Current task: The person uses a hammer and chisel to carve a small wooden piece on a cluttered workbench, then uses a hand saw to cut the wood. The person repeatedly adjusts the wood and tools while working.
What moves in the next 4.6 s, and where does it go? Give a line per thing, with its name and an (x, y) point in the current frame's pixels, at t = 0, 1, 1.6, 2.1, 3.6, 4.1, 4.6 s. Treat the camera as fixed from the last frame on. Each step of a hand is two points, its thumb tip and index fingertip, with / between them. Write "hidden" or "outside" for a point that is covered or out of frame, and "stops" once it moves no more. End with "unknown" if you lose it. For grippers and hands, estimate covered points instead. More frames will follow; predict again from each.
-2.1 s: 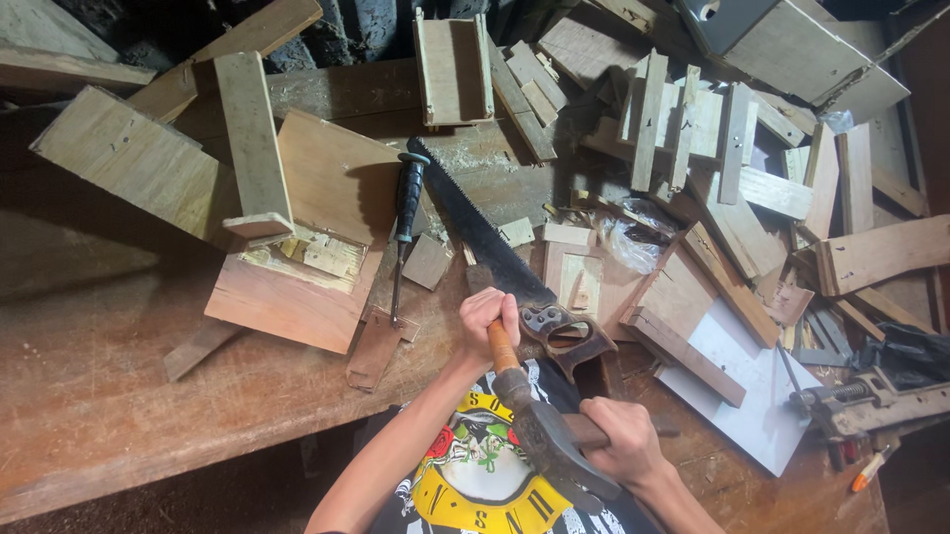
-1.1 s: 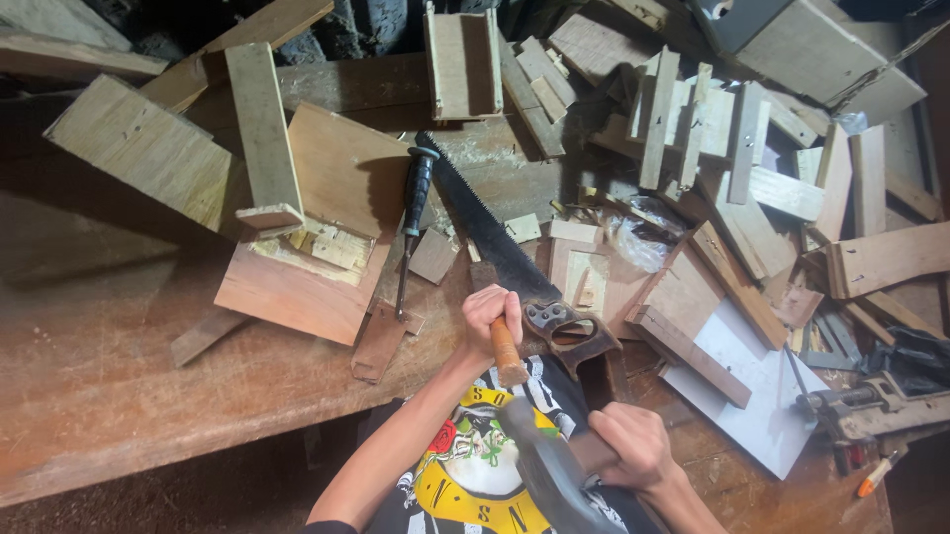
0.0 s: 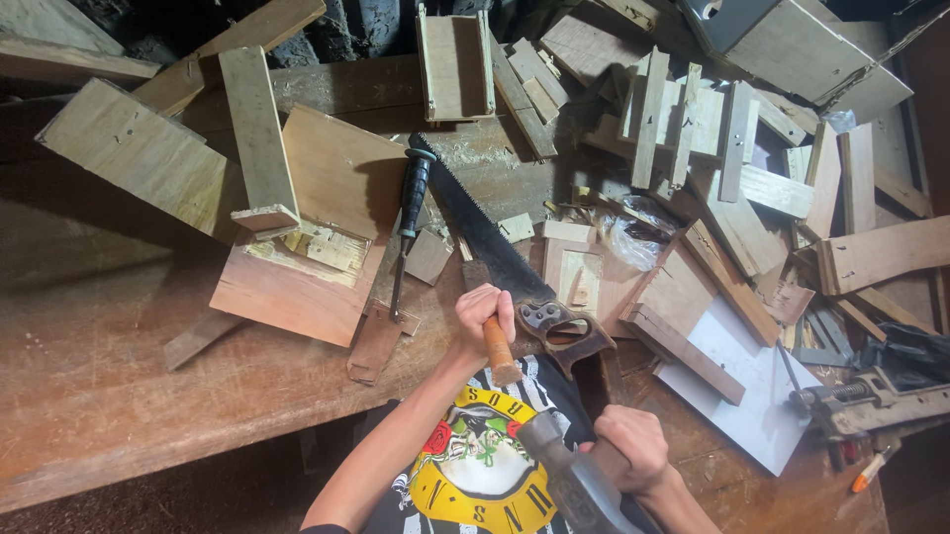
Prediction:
claw hammer: (594, 466) (580, 422) (553, 352) (552, 372) (577, 299) (598, 236) (618, 257)
wooden-handled chisel: (493, 328) (490, 326) (393, 279) (364, 301) (332, 349) (426, 346) (504, 321)
left hand: (504, 290)/(496, 315) (500, 293)/(494, 315) (389, 243)/(405, 273) (362, 262)/(377, 291) (347, 316)/(347, 343) (463, 328)/(454, 350) (534, 312)/(521, 309)
right hand: (579, 442)/(592, 425) (565, 424)/(576, 406) (542, 361)/(546, 356) (519, 368)/(530, 356) (559, 301)/(578, 287) (579, 239)/(599, 225) (501, 351)/(498, 317)

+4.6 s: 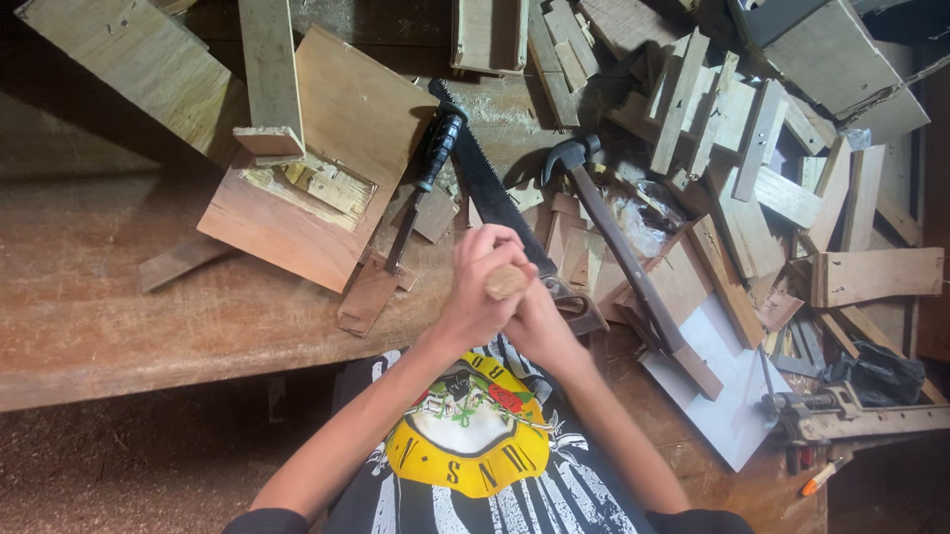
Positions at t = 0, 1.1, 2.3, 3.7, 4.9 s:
wooden-handled chisel: (502, 282) (578, 283) (553, 240) (535, 253) (595, 59)
pointed wood strip: (475, 220) (510, 269) (479, 276) (475, 270) (453, 284)
left hand: (535, 275)/(522, 271) (508, 246)/(491, 227) (478, 278)/(471, 257) (481, 276)/(467, 257) (475, 290)/(478, 265)
right hand: (493, 313)/(495, 278) (548, 280)/(552, 272) (520, 243)/(535, 239) (500, 255)/(519, 252) (577, 78)/(578, 89)

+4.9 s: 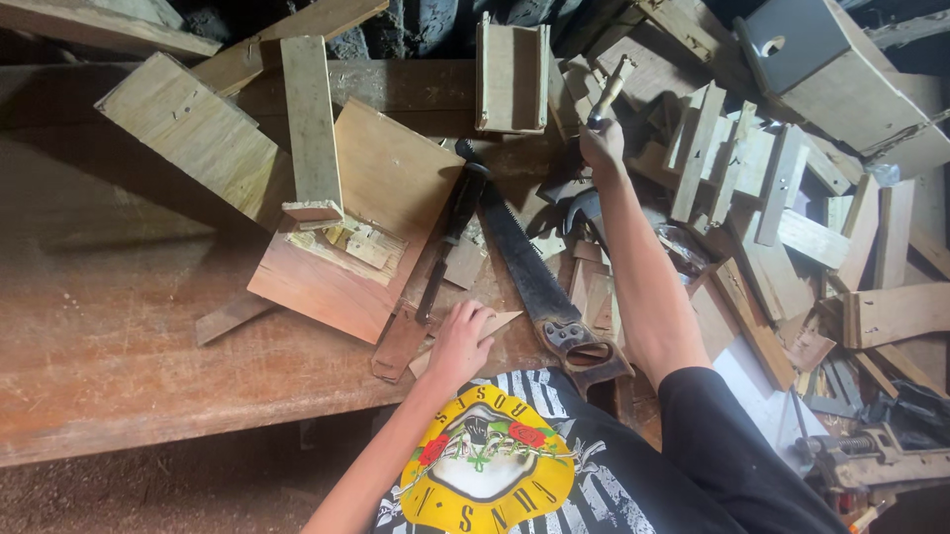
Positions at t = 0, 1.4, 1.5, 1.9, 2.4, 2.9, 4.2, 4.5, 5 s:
claw hammer: (591, 217) (591, 217) (591, 217) (591, 217) (591, 217) (616, 233) (542, 360) (521, 343) (553, 380)
wooden-handled chisel: (601, 110) (580, 119) stops
black and blue handled chisel: (450, 240) (548, 196) (612, 160) (621, 126) (602, 126) (607, 133) stops
pointed wood strip: (469, 340) (483, 334) (483, 334) (478, 328) (432, 303) stops
small brown wooden piece with nails: (399, 344) (399, 344) (399, 344) (399, 344) (399, 344) (404, 330) (462, 373) (479, 346) (478, 329)
left hand: (490, 341)/(493, 316) (511, 291)/(502, 260) (503, 296)/(497, 274) (473, 346)/(471, 318) (476, 338)/(470, 318) (421, 366)/(410, 347) (463, 415)/(452, 385) (471, 391)/(467, 365) (476, 367)/(469, 341)
right hand: (584, 126)/(585, 136) (525, 227)/(529, 220) (580, 187)/(586, 178) (599, 150)/(601, 140) (578, 148)/(594, 138) (615, 204)/(627, 187) (537, 384)/(550, 390) (512, 359)/(522, 366) (544, 406)/(551, 396)

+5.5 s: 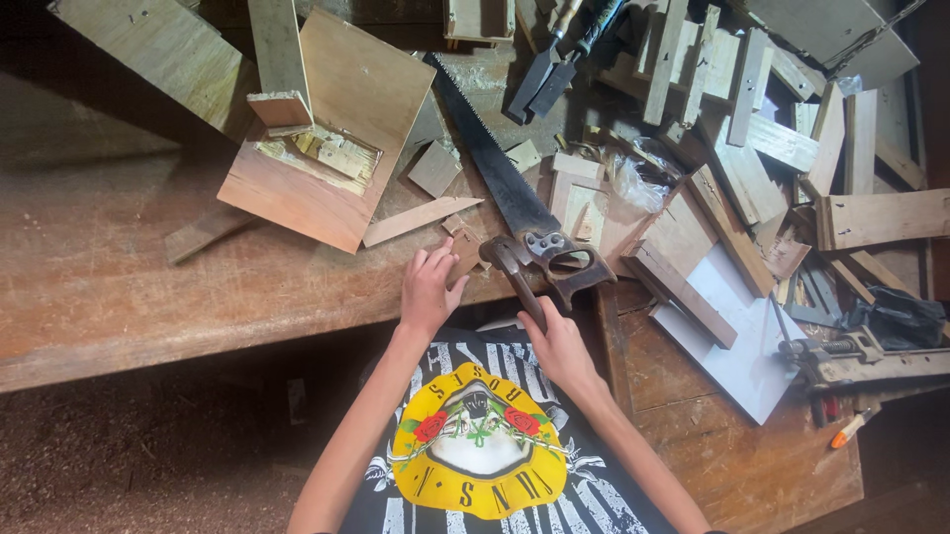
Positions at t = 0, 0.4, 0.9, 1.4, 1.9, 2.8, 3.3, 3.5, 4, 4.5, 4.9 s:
claw hammer: (528, 300) (523, 295) (523, 296) (534, 304) (517, 304) (504, 289) (508, 287) (506, 290) (508, 293) (512, 290) (522, 289)
left hand: (464, 281)/(456, 260) (462, 280)/(454, 259) (463, 282)/(454, 261) (479, 276)/(457, 258) (474, 273)/(452, 237) stops
right hand: (522, 317)/(529, 309) (518, 312)/(527, 308) (515, 308)/(528, 305) (530, 320)/(533, 334) (509, 317)/(516, 323) (498, 301)/(505, 306) (502, 301)/(503, 299) (500, 304)/(501, 304) (500, 305)/(499, 309) (504, 301)/(506, 316) (523, 306)/(522, 329)

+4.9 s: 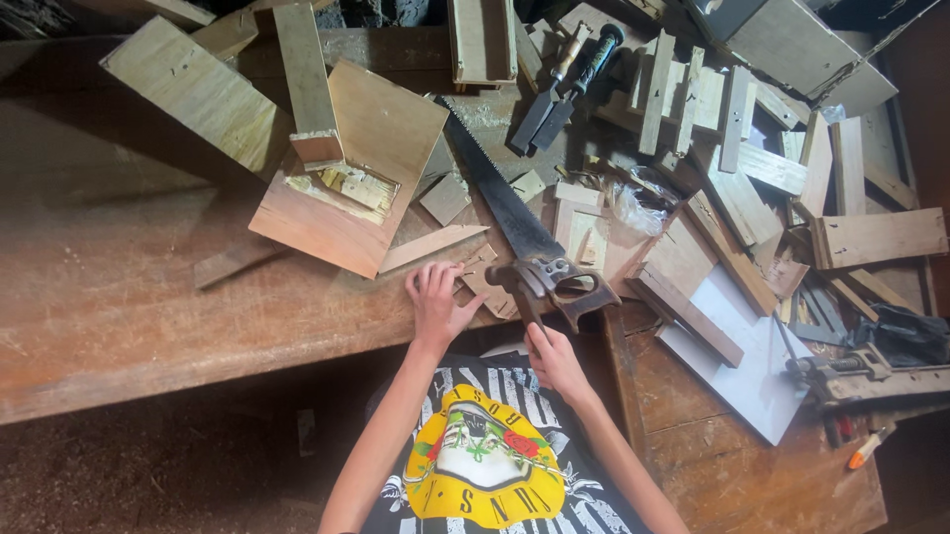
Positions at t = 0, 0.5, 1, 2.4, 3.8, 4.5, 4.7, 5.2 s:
claw hammer: (530, 313) (552, 338) (547, 347) (542, 300) (527, 298) stops
right hand: (532, 329)/(532, 351) (544, 354)/(543, 364) (541, 362)/(544, 371) (533, 312)/(536, 309) (521, 312)/(526, 309) (524, 307)/(531, 302) (524, 309)/(532, 308) (521, 310)/(530, 310)

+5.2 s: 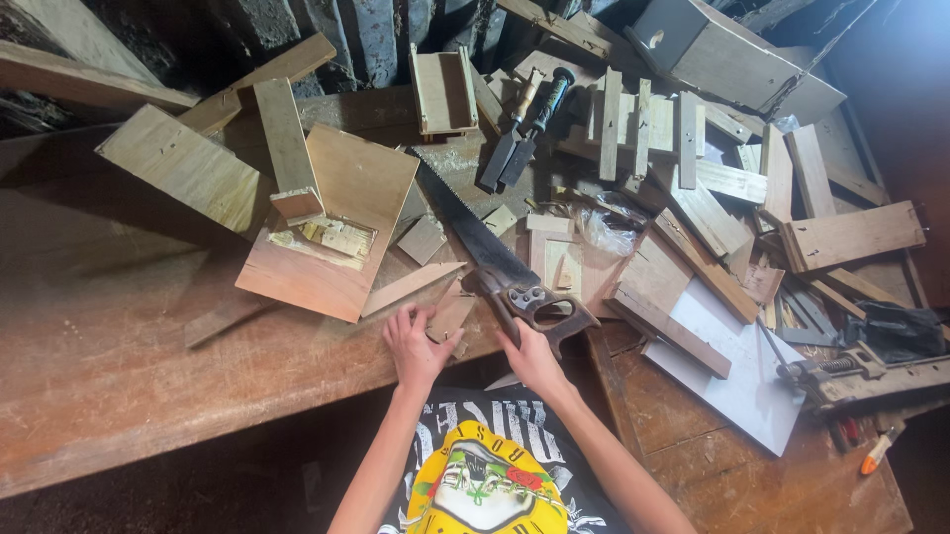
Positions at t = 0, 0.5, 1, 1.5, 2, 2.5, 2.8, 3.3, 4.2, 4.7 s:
claw hammer: (508, 322) (530, 363) (529, 373) (523, 364) (514, 344) (509, 329) (514, 325) (515, 329) (520, 324) (512, 322)
small brown wooden piece with nails: (451, 311) (452, 305) (461, 302) (461, 299) (455, 296) (443, 288) stops
left hand: (461, 334)/(433, 311) (475, 341)/(427, 296) (455, 345)/(463, 268) (469, 343)/(460, 269) (474, 327)/(449, 260) (466, 305)/(427, 265) (466, 314)/(434, 274) stops
right hand: (500, 333)/(508, 332) (523, 381)/(531, 382) (522, 389)/(524, 383) (523, 377)/(524, 388) (516, 358)/(519, 375) (509, 337)/(518, 341) (516, 337)/(526, 339) (519, 336)/(519, 332) (523, 336)/(525, 334) (515, 334)/(528, 340)

